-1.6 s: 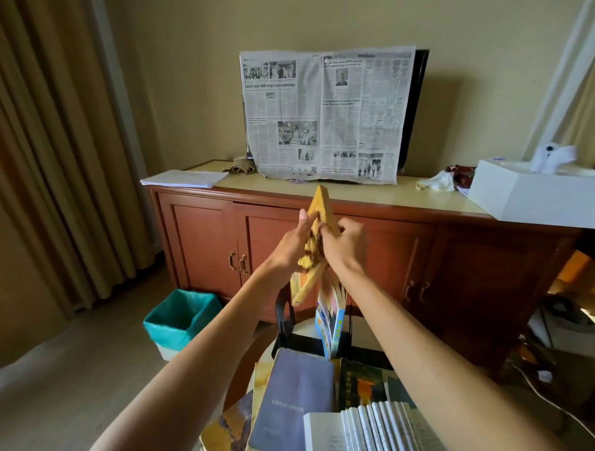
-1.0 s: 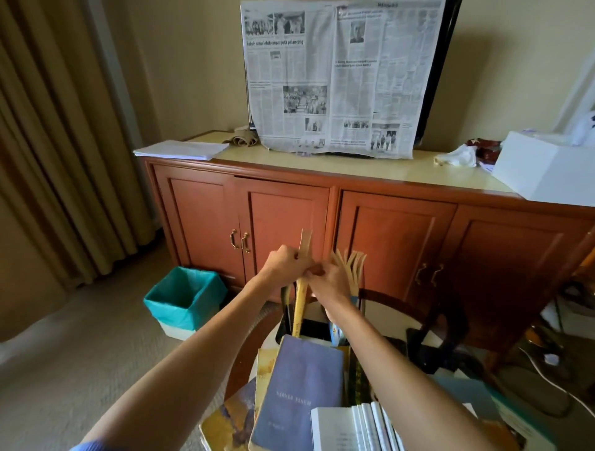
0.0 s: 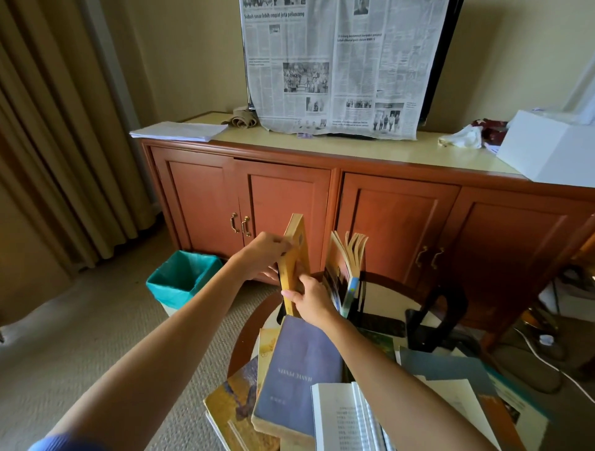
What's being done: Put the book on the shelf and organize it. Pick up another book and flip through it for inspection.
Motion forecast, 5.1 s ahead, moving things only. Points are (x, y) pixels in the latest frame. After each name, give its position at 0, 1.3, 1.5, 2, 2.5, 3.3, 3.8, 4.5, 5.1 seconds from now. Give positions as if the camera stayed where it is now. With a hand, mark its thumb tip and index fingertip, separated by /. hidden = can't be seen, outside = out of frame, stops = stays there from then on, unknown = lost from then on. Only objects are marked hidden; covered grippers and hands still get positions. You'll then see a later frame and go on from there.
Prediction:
yellow paperback book: (293, 260) (288, 252) (285, 254) (284, 274) stops
blue paperback book: (346, 273) (302, 263) (299, 264) (311, 286) stops
gray book with folded pages: (367, 418) (367, 418) (367, 418) (367, 418) outside outside hidden hidden hidden
left hand: (288, 246)/(289, 248) (299, 280)/(288, 293) (297, 279)/(280, 300) (303, 319)/(294, 330) outside/(316, 445) outside outside outside outside
right hand: (282, 290)/(291, 280) (296, 255)/(304, 259) (288, 255)/(295, 260) (325, 283)/(324, 289) (449, 419)/(452, 409) outside outside unknown

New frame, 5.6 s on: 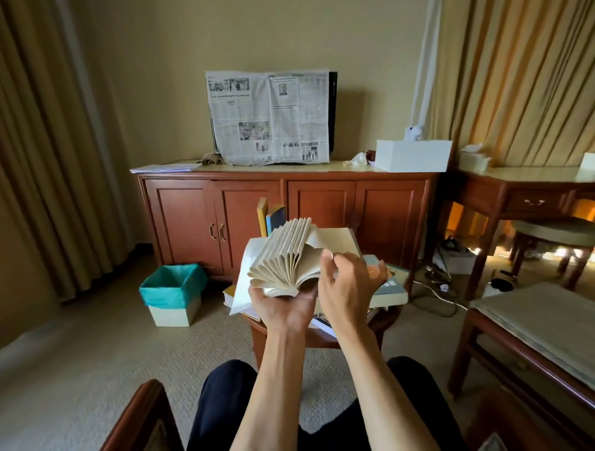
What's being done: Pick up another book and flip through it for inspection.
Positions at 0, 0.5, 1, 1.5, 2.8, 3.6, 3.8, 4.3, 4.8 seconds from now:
gray book with folded pages: (293, 260) (287, 253) (290, 253) (305, 250) (292, 248) (288, 248) (294, 248) (285, 243) (286, 244)
left hand: (265, 266)/(292, 247) (263, 260)/(286, 248) (273, 263)/(297, 253) (293, 268)/(310, 259) (270, 256)/(289, 246) (270, 260)/(280, 251) (273, 261)/(290, 248) (265, 255)/(276, 242) (262, 257)/(276, 242)
right hand: (330, 253)/(326, 271) (333, 278)/(343, 255) (323, 281)/(318, 270) (314, 248)/(350, 235) (328, 282)/(324, 243) (343, 279)/(334, 261) (315, 265)/(304, 251) (311, 255)/(315, 225) (324, 262)/(318, 237)

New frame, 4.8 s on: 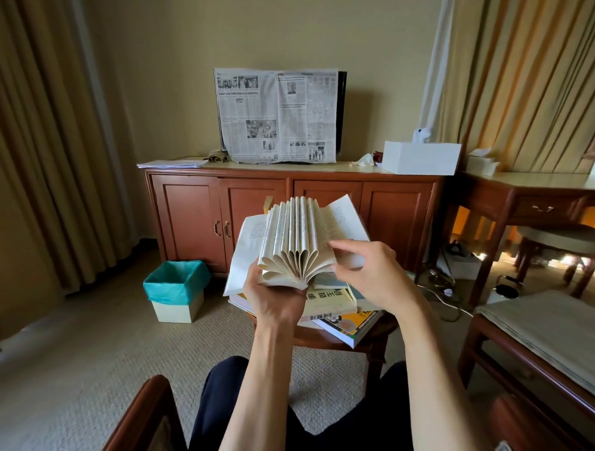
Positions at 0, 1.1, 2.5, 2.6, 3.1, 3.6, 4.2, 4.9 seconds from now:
left hand: (271, 255)/(285, 240) (277, 255)/(297, 240) (277, 255)/(286, 242) (277, 254)/(286, 244) (285, 253)/(293, 246) (272, 254)/(285, 243) (277, 255)/(291, 245) (283, 256)/(300, 244)
right hand: (334, 262)/(329, 236) (333, 269)/(317, 247) (358, 256)/(364, 243) (347, 265)/(342, 238) (317, 249)/(323, 236) (312, 262)/(315, 254) (348, 249)/(345, 263) (322, 259)/(312, 247)

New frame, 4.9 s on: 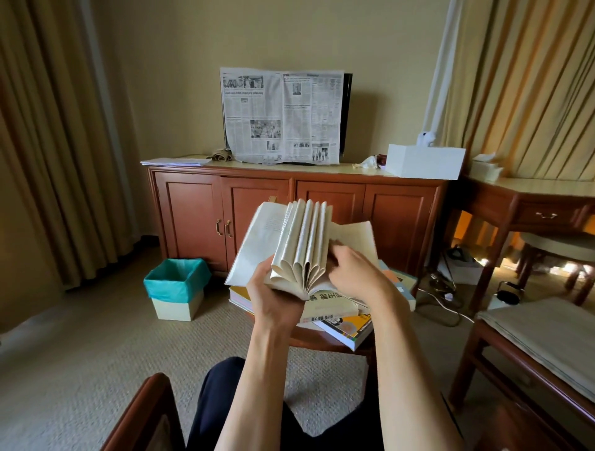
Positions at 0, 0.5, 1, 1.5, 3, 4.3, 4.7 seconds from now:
left hand: (287, 256)/(304, 245) (283, 257)/(297, 242) (283, 258)/(297, 240) (276, 258)/(289, 244) (281, 259)/(299, 242) (287, 259)/(303, 249) (282, 258)/(299, 244)
right hand: (326, 260)/(316, 248) (317, 271)/(318, 238) (328, 273)/(322, 238) (357, 243)/(359, 229) (321, 261)/(320, 237) (327, 259)/(328, 256) (319, 270)/(317, 237)

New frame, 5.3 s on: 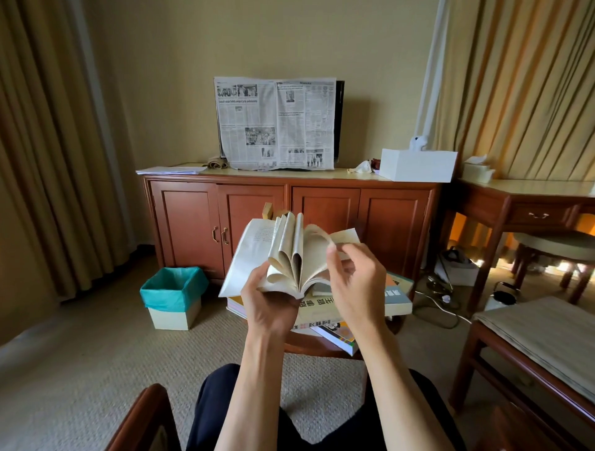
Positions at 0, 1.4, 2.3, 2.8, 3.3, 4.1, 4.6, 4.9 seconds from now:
left hand: (277, 262)/(290, 249) (280, 262)/(295, 251) (283, 266)/(292, 259) (287, 265)/(298, 260) (287, 265)/(294, 258) (291, 271)/(294, 264) (290, 274)/(296, 263) (281, 269)/(281, 251)
right hand: (334, 248)/(331, 250) (323, 263)/(317, 248) (324, 271)/(313, 258) (320, 255)/(332, 285) (344, 247)/(341, 255) (326, 272)/(336, 268) (305, 276)/(321, 246) (347, 273)/(347, 229)

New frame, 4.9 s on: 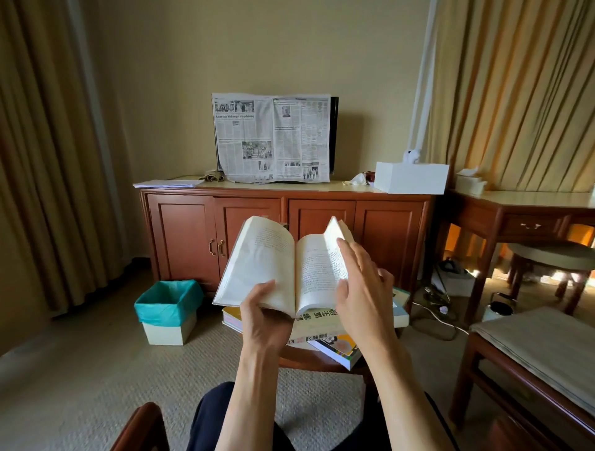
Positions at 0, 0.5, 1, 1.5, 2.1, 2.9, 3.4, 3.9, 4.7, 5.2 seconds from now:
gray book with folded pages: (292, 268) (295, 268) (284, 271) (331, 284) (325, 340) (318, 303) (314, 306) (312, 300) (303, 305) (319, 346)
left hand: (278, 283)/(278, 265) (285, 285)/(284, 268) (279, 285)/(278, 265) (323, 295)/(315, 272) (312, 297)/(316, 304) (288, 287)/(302, 292) (316, 314)/(309, 302) (305, 303)/(315, 303) (301, 317)/(299, 306) (307, 305)/(315, 318)
right hand: (343, 286)/(342, 243) (315, 269)/(311, 260) (319, 299)/(328, 264) (354, 282)/(345, 274) (341, 287)/(339, 294) (338, 288)/(333, 296) (327, 302)/(327, 298) (327, 285)/(323, 292) (323, 298)/(314, 308) (345, 293)/(345, 303)

